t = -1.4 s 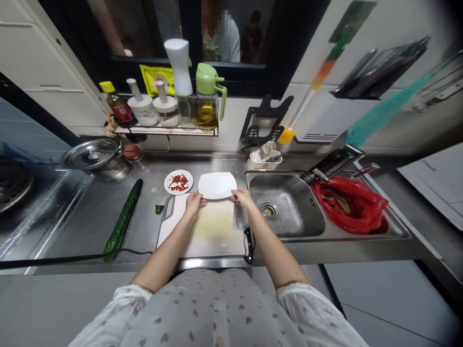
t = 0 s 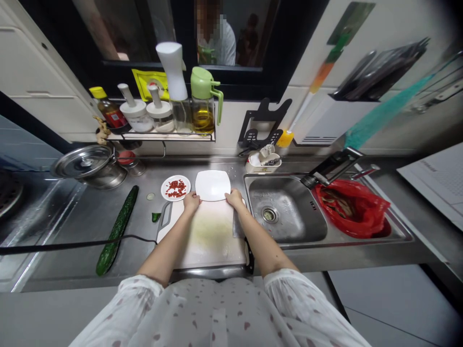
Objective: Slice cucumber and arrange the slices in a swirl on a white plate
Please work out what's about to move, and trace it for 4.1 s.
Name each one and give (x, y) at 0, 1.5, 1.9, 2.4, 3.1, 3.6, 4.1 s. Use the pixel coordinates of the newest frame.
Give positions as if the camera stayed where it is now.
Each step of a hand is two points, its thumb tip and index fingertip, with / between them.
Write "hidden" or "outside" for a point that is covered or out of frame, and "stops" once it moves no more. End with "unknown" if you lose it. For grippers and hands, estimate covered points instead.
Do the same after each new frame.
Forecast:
black-handled cleaver: (239, 228) (239, 228) (239, 228) (241, 227) (240, 229) (236, 228) (214, 227)
small cucumber end piece: (156, 217) (156, 217) (156, 217) (154, 217) (180, 223) (191, 228) (193, 231)
left hand: (199, 197)/(200, 194) (186, 202)/(183, 197) (160, 211)/(156, 208) (158, 217)/(150, 213) (180, 228)/(178, 219) (189, 232)/(188, 224) (191, 233)/(192, 228)
right hand: (226, 194)/(228, 192) (240, 212)/(242, 211) (244, 233)/(249, 230) (242, 235)/(249, 235) (243, 234)/(248, 235) (237, 233)/(238, 231) (220, 235)/(221, 235)

